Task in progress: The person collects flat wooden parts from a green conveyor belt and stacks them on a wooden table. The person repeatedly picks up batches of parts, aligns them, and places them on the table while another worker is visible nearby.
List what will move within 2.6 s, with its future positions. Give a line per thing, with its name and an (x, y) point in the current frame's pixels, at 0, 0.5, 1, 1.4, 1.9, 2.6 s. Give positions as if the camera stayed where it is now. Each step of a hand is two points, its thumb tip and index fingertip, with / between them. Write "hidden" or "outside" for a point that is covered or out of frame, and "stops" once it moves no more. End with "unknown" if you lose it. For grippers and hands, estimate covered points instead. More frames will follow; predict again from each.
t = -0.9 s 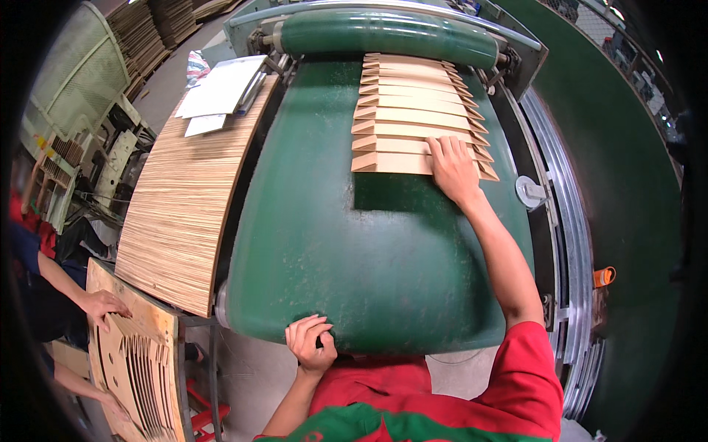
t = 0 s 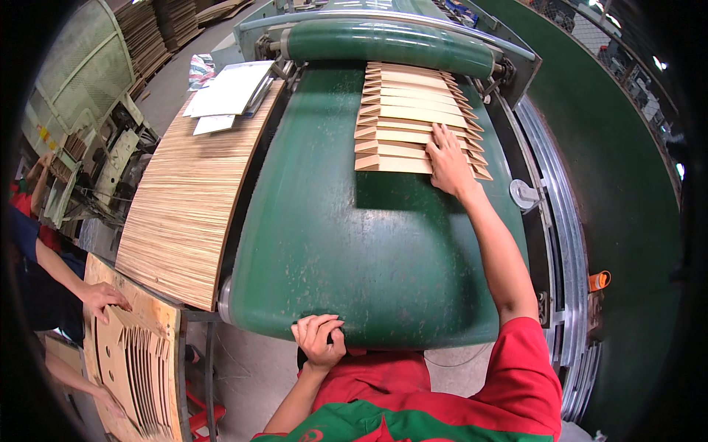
overlapping bunch of folded tan cardboard pieces: (416, 122) (416, 119) (416, 100) (419, 135) (419, 151) (425, 148)
left hand: (334, 328)/(339, 324) (334, 342)/(339, 339) (343, 318)/(348, 315) (363, 307)/(368, 303) (360, 310)/(365, 306) (425, 224)/(420, 165)
right hand: (436, 163)/(431, 147) (443, 169)/(431, 129) (442, 134)/(431, 98) (430, 206)/(429, 157) (431, 222)/(435, 187) (433, 219)/(431, 202)

